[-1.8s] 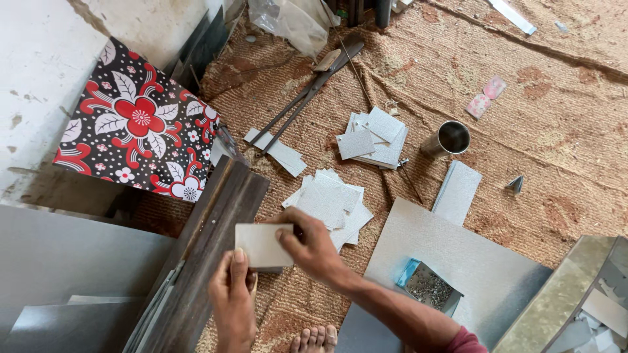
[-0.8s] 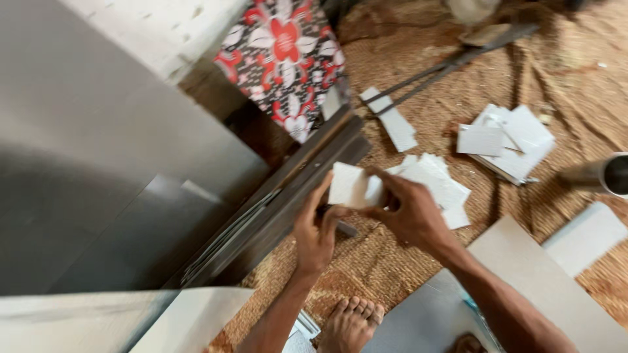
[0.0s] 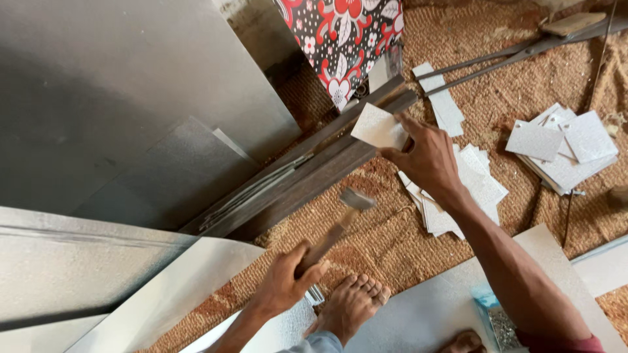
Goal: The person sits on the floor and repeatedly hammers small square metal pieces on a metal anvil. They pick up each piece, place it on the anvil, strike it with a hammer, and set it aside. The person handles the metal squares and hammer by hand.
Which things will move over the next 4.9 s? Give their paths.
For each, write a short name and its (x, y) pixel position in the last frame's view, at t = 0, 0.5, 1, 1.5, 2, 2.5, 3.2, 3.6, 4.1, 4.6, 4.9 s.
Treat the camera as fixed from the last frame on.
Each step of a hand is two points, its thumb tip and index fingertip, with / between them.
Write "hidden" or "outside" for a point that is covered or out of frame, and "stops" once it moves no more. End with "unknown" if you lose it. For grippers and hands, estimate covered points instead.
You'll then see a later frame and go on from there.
wooden-handled hammer: (329, 240) (322, 153) (309, 144) (330, 160) (329, 200) (341, 217) stops
small rectangular metal piece: (379, 127) (376, 130) (374, 131) (374, 130) (372, 131) (555, 150) stops
larger square metal piece: hidden hidden hidden hidden hidden (459, 178) (459, 178) (455, 170) (488, 160) (503, 156) (433, 181)
left hand: (318, 262)/(314, 264) (308, 191)/(291, 179) (311, 183)/(298, 180) (326, 196)/(318, 215) (319, 238)/(307, 235) (309, 238)/(312, 232) (354, 209)/(360, 206) (355, 147)/(346, 144) (354, 132)/(345, 129) (350, 135)/(345, 123) (367, 186)/(362, 187)
right hand: (382, 153)/(397, 113) (381, 154)/(395, 116) (385, 152)/(396, 117) (380, 151)/(397, 118) (378, 151)/(393, 114) (539, 168)/(610, 130) (421, 197)/(462, 167) (434, 188)/(460, 165) (491, 158)/(488, 155) (506, 150)/(502, 134) (445, 169)/(444, 165)

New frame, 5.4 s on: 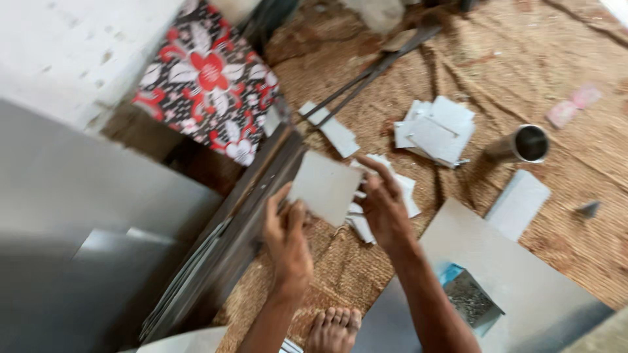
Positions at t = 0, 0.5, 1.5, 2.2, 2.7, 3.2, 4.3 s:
wooden-handled hammer: (280, 265) (280, 265) (280, 265) (280, 265) (280, 265) (281, 275) (224, 226)
larger square metal piece: (325, 186) (357, 182) (314, 209) (281, 238) (282, 229) (372, 120) (283, 177)
left hand: (302, 202)/(293, 188) (325, 199)/(322, 185) (278, 199)/(266, 196) (267, 201)/(258, 202) (275, 217)/(266, 221) (286, 296)/(272, 300) (239, 266)/(229, 266)
right hand: (374, 182)/(361, 167) (410, 173)/(400, 169) (316, 192)/(310, 191) (287, 229)/(274, 231) (288, 215)/(279, 217) (383, 119)/(379, 115) (291, 172)/(292, 179)

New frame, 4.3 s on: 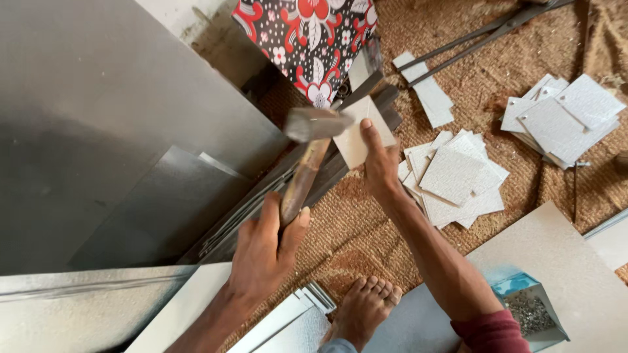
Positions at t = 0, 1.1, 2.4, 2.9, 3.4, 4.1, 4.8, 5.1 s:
wooden-handled hammer: (305, 172) (281, 178) (312, 289) (325, 260) (325, 260) (325, 260) (323, 153) (315, 155)
larger square metal piece: (362, 131) (355, 132) (379, 117) (398, 111) (388, 110) (374, 117) stops
left hand: (301, 214)/(289, 210) (297, 191)/(284, 193) (354, 222)/(365, 222) (362, 129)/(353, 125) (335, 133)/(340, 134) (325, 272)/(322, 285) (314, 185)/(301, 188) (306, 188)/(291, 187)
right hand: (367, 127)/(363, 135) (361, 126)/(360, 145) (383, 111)/(378, 126) (408, 106)/(396, 117) (394, 104)/(387, 115) (376, 113)/(384, 116) (376, 114)/(390, 119) (375, 114)/(378, 122)

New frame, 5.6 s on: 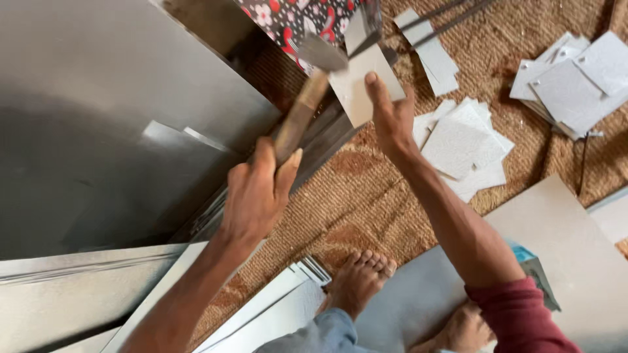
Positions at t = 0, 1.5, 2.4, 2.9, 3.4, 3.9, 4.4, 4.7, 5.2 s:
wooden-handled hammer: (301, 113) (158, 142) (330, 215) (327, 228) (327, 228) (327, 228) (327, 228) (327, 228) (321, 220)
larger square metal piece: (365, 84) (363, 84) (362, 84) (417, 83) (409, 66) (420, 68) (417, 58) (379, 64) (370, 69)
left hand: (296, 153)/(279, 156) (291, 205)/(285, 196) (325, 236)/(320, 250) (340, 206)/(344, 203) (356, 126)/(359, 123) (358, 86)/(352, 79) (342, 91)/(339, 73) (336, 204)/(325, 195) (314, 241)/(311, 243)
right hand: (371, 81)/(392, 81) (368, 80)/(387, 87) (373, 77)/(377, 80) (424, 71)/(428, 48) (410, 83)/(427, 32) (435, 61)/(435, 49) (433, 71)/(431, 66) (393, 79)/(395, 75) (382, 80)/(386, 74)

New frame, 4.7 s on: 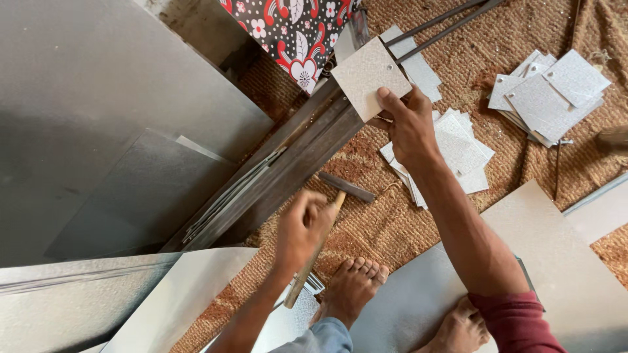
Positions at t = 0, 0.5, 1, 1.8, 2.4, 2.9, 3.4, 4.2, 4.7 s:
wooden-handled hammer: (322, 238) (317, 228) (312, 125) (310, 118) (112, 226) (170, 127) (327, 241) stops
larger square metal piece: (371, 78) (363, 83) (362, 82) (362, 84) (359, 85) (357, 84) (549, 76) (585, 93) (585, 93)
left hand: (331, 212)/(319, 203) (309, 249)/(306, 251) (293, 167)/(280, 167) (307, 166)/(288, 159) (280, 192)/(282, 201) (283, 186)/(290, 193) (310, 242)/(306, 238) (316, 108)/(318, 104) (321, 98)/(314, 97)
right hand: (383, 93)/(385, 88) (373, 94)/(377, 87) (371, 91)/(379, 86) (371, 94)/(378, 93) (370, 94)/(377, 87) (368, 93)/(373, 88) (547, 102)/(562, 107) (415, 185)/(448, 128) (418, 186)/(451, 133)

